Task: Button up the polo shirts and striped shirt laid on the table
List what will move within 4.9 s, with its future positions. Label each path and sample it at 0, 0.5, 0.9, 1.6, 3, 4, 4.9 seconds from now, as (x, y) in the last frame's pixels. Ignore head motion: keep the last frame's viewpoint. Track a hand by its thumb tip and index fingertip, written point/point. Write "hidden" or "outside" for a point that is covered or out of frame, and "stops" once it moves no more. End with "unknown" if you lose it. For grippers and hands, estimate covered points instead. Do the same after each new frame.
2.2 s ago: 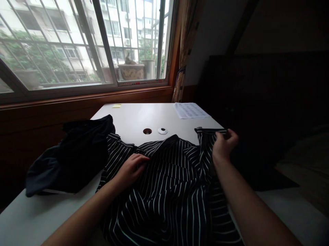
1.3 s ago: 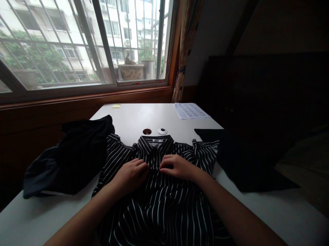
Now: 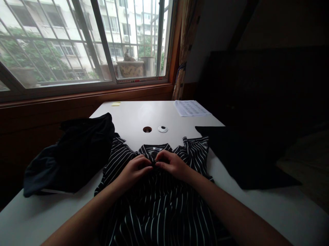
left hand: (153, 167)/(153, 167) (150, 164)/(146, 165) (152, 167)/(150, 164) (152, 168)/(154, 166) (149, 165)/(148, 163) (145, 162)/(150, 151) (142, 159)/(148, 157)
right hand: (157, 164)/(156, 161) (157, 168)/(156, 158) (158, 166)/(154, 164) (158, 166)/(156, 166) (156, 169)/(152, 168) (159, 163)/(156, 161) (171, 150)/(166, 148)

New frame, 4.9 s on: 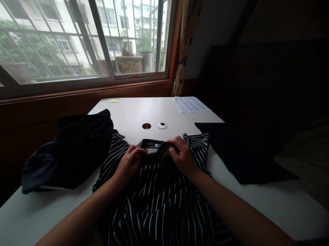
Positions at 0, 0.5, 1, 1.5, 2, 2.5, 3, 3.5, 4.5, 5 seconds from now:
left hand: (141, 155)/(147, 153) (131, 146)/(131, 143) (134, 150)/(135, 147) (151, 163)/(150, 155) (151, 164)/(153, 162) (148, 164)/(152, 163) (150, 164)/(152, 164) (151, 166)/(157, 163) (149, 167)/(153, 163) (148, 172)/(153, 167)
right hand: (170, 146)/(165, 144) (166, 146)/(164, 145) (170, 142)/(169, 143) (165, 150)/(164, 148) (170, 143)/(167, 138) (155, 163)/(151, 158) (158, 162)/(155, 161) (162, 161)/(158, 165) (159, 168)/(156, 168) (159, 168)/(154, 171)

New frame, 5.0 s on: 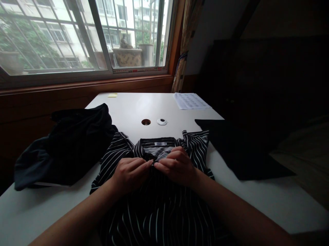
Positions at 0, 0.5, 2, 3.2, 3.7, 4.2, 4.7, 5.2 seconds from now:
left hand: (149, 169)/(154, 163) (148, 166)/(152, 163) (148, 166)/(150, 168) (147, 163)/(151, 165) (145, 161)/(148, 164) (148, 163)/(148, 166) (150, 168)/(152, 168) (149, 166)/(152, 163)
right hand: (160, 165)/(155, 167) (160, 165)/(154, 166) (156, 163)/(151, 161) (158, 162)/(156, 160) (158, 163)/(155, 162) stops

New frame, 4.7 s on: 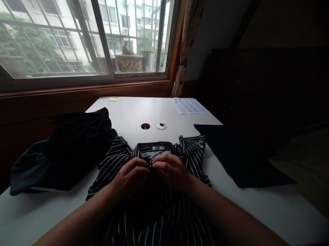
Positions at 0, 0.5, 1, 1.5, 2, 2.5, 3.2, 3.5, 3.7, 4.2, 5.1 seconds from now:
left hand: (148, 174)/(150, 174) (147, 172)/(151, 169) (147, 168)/(152, 163) (145, 167)/(150, 164) (137, 157)/(137, 156) (138, 159)/(138, 157) (138, 158)/(138, 156) (138, 158)/(138, 156) (137, 157)/(137, 155) (136, 157)/(137, 155) (134, 154)/(133, 152)
right hand: (156, 169)/(153, 168) (153, 170)/(153, 168) (156, 167)/(154, 170) (154, 167)/(153, 170) (161, 157)/(161, 161) (160, 159)/(161, 162) (159, 162)/(154, 158) (161, 154)/(156, 153) (164, 151)/(159, 150) stops

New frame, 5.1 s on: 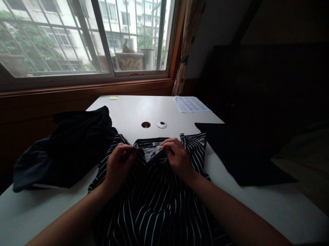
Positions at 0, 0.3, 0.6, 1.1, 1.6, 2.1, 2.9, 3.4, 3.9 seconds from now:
left hand: (135, 152)/(133, 150) (135, 153)/(135, 147) (135, 152)/(135, 144) (134, 148)/(133, 142) (150, 167)/(155, 158) (150, 164)/(150, 164) (148, 161)/(148, 162) (148, 162)/(148, 163) (152, 173)/(152, 167)
right hand: (167, 148)/(162, 149) (167, 148)/(162, 149) (167, 148)/(162, 149) (169, 146)/(163, 145) (170, 146)/(166, 143) (163, 156)/(157, 151) (156, 163)/(153, 163) (158, 166)/(155, 166) (159, 168)/(156, 168)

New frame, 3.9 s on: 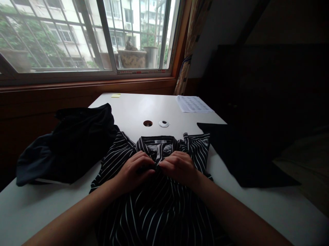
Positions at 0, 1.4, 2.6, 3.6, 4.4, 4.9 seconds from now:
left hand: (155, 171)/(155, 166) (153, 167)/(154, 166) (151, 165)/(152, 167) (148, 160)/(148, 164) (140, 153)/(141, 158) (140, 153)/(141, 160)
right hand: (161, 167)/(159, 167) (160, 165)/(156, 164) (160, 163)/(159, 161) (162, 161)/(159, 159) (166, 157)/(162, 156) (165, 158)/(162, 156)

